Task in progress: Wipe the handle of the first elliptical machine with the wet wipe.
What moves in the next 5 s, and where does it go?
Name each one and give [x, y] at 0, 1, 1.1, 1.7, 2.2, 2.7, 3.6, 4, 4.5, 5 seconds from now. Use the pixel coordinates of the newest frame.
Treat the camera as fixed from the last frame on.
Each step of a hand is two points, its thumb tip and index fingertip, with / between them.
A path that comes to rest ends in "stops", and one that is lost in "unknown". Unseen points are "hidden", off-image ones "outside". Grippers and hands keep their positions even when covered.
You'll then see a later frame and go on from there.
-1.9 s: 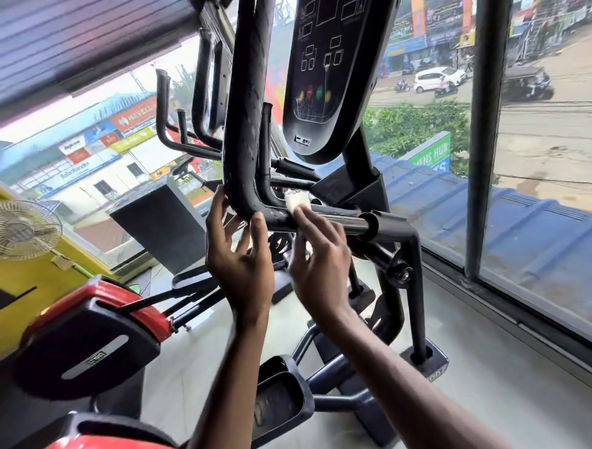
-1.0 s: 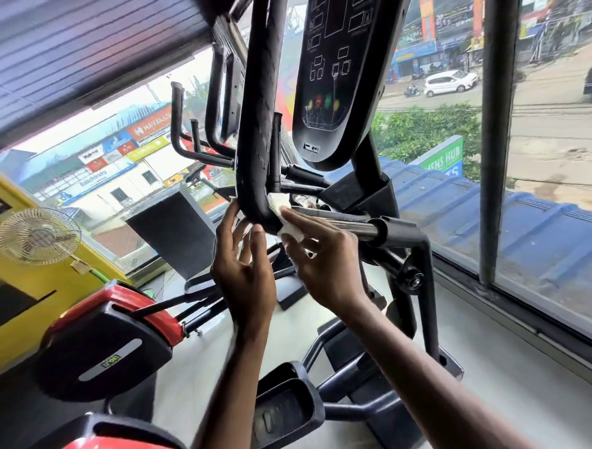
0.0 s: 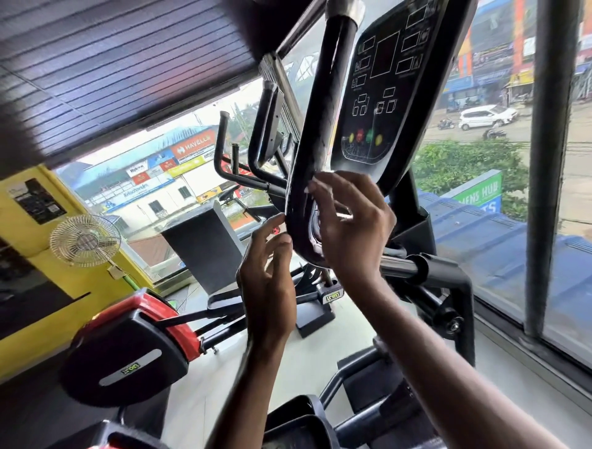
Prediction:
white wet wipe: [317, 199] [343, 103] [334, 117] [352, 9] [336, 55] [335, 31] [323, 242] [339, 245] [394, 252] [419, 260]
left hand: [280, 240]/[285, 217] [295, 179]/[300, 150] [295, 176]/[301, 147] [305, 144]/[308, 119] [302, 154]/[306, 124] [302, 162]/[305, 134] [292, 235]/[293, 214] [307, 256]/[288, 228] [340, 262]/[301, 238] [338, 264]/[302, 241]
right hand: [321, 184]/[320, 177] [333, 113]/[331, 103] [326, 140]/[323, 128] [353, 30]/[347, 12] [341, 83]/[329, 63] [344, 63]/[335, 38] [329, 269]/[317, 249] [344, 274]/[335, 247] [395, 278]/[389, 253] [420, 284]/[419, 261]

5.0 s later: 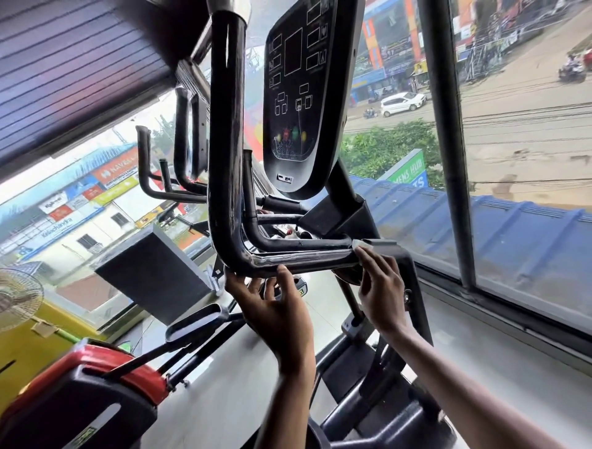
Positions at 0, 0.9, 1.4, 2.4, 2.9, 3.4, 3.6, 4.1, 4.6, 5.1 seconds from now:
white wet wipe: [360, 246] [361, 248] [272, 249] [362, 250] [285, 254] [229, 258] [230, 237] [289, 333] [288, 424] [257, 362]
left hand: [280, 270]/[238, 254] [265, 281]/[239, 255] [242, 287]/[217, 255] [274, 284]/[222, 257] [240, 294]/[219, 259] [203, 289]/[216, 257] [201, 296]/[215, 258] [274, 340]/[278, 318] [278, 415]/[280, 419] [249, 361]/[255, 357]
right hand: [366, 269]/[360, 247] [365, 272]/[360, 246] [277, 267]/[269, 252] [360, 273]/[359, 253] [283, 277]/[277, 258] [237, 254]/[231, 239] [240, 236]/[233, 219] [302, 350]/[291, 334] [303, 434]/[300, 420] [264, 361]/[265, 356]

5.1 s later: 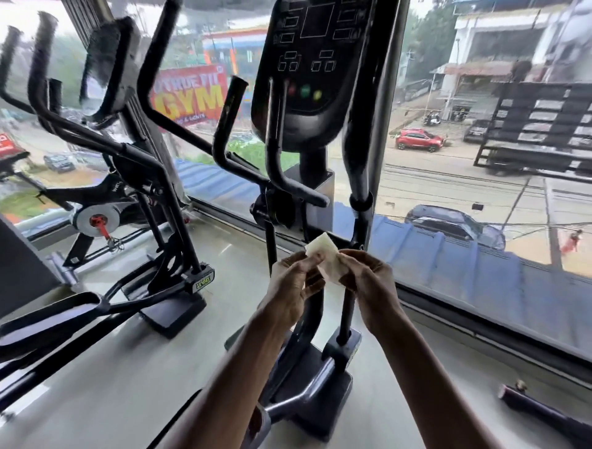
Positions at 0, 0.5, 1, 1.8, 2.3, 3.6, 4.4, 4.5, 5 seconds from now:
white wet wipe: [327, 256] [300, 250] [309, 246] [314, 213] [329, 186] [351, 181] [347, 186] [354, 177] [360, 175]
left hand: [323, 254]/[325, 252] [302, 244]/[300, 226] [310, 232]/[306, 229] [315, 220]/[312, 216] [325, 187]/[330, 185] [345, 200]/[345, 182] [343, 202]/[347, 189] [345, 197]/[345, 183] [343, 195]/[347, 182]
right hand: [336, 254]/[332, 253] [313, 239]/[308, 232] [318, 235]/[321, 225] [325, 221]/[336, 214] [350, 193]/[369, 185] [351, 174]/[375, 173] [349, 174]/[370, 173] [349, 174]/[369, 173] [347, 167]/[358, 168]

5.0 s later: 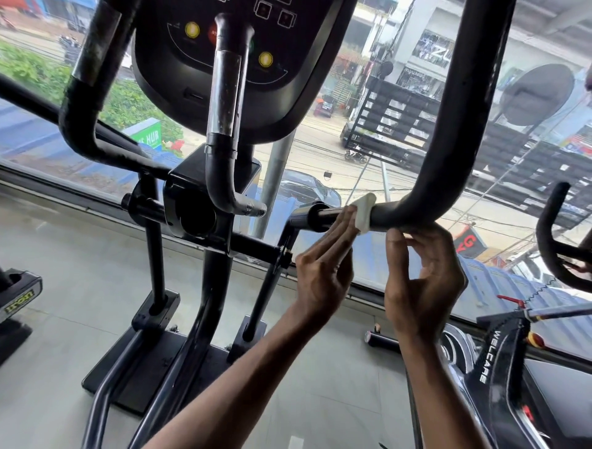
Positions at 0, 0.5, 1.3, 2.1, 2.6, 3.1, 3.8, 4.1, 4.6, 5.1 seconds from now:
white wet wipe: [364, 212] [372, 205] [366, 208] [370, 203] [380, 206] [398, 211] [417, 195] [419, 190] [425, 162] [441, 116]
left hand: [338, 235]/[344, 218] [333, 229]/[345, 207] [343, 244]/[353, 222] [333, 221]/[346, 196] unknown
right hand: [404, 231]/[405, 226] [432, 236]/[405, 229] [433, 237]/[405, 227] [438, 238]/[407, 223] unknown

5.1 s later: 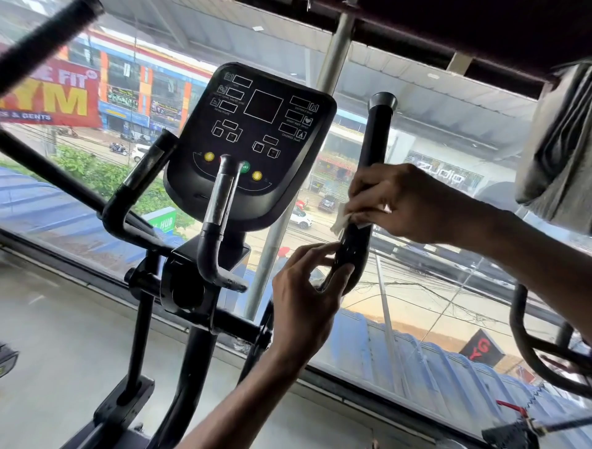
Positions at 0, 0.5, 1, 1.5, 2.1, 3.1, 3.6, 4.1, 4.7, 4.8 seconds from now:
white wet wipe: [343, 219] [361, 172] [369, 126] [358, 122] [348, 189] [356, 126] [359, 107] [351, 156] [334, 237] [340, 221]
left hand: [347, 266]/[341, 247] [357, 241]/[350, 222] [360, 239]/[358, 226] [361, 237]/[359, 226] [361, 237]/[358, 224] [362, 230]/[357, 214] [359, 240]/[356, 217] [350, 254]/[348, 231] [343, 266]/[337, 258] [343, 268]/[337, 260]
right hand: [353, 214]/[348, 208] [370, 185]/[364, 171] [379, 133]/[374, 121] [365, 124]/[366, 122] [352, 175]/[356, 177] [360, 120]/[364, 120] [362, 100]/[361, 98] [342, 157]/[352, 155] [341, 226]/[343, 227] [349, 220]/[349, 220]

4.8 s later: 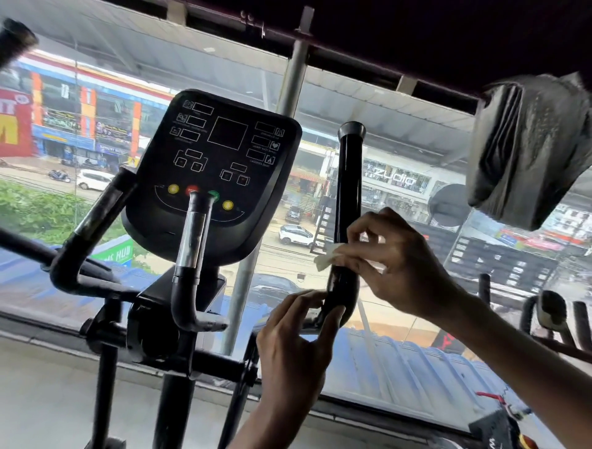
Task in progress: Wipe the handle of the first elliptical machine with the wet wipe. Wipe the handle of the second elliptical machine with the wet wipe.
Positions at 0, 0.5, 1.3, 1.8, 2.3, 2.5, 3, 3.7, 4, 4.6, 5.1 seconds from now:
white wet wipe: [328, 257] [342, 282] outside hidden hidden hidden hidden hidden hidden hidden hidden
left hand: [338, 308]/[330, 299] [321, 321]/[325, 304] outside unknown
right hand: [339, 257]/[337, 255] [360, 292]/[355, 281] outside unknown

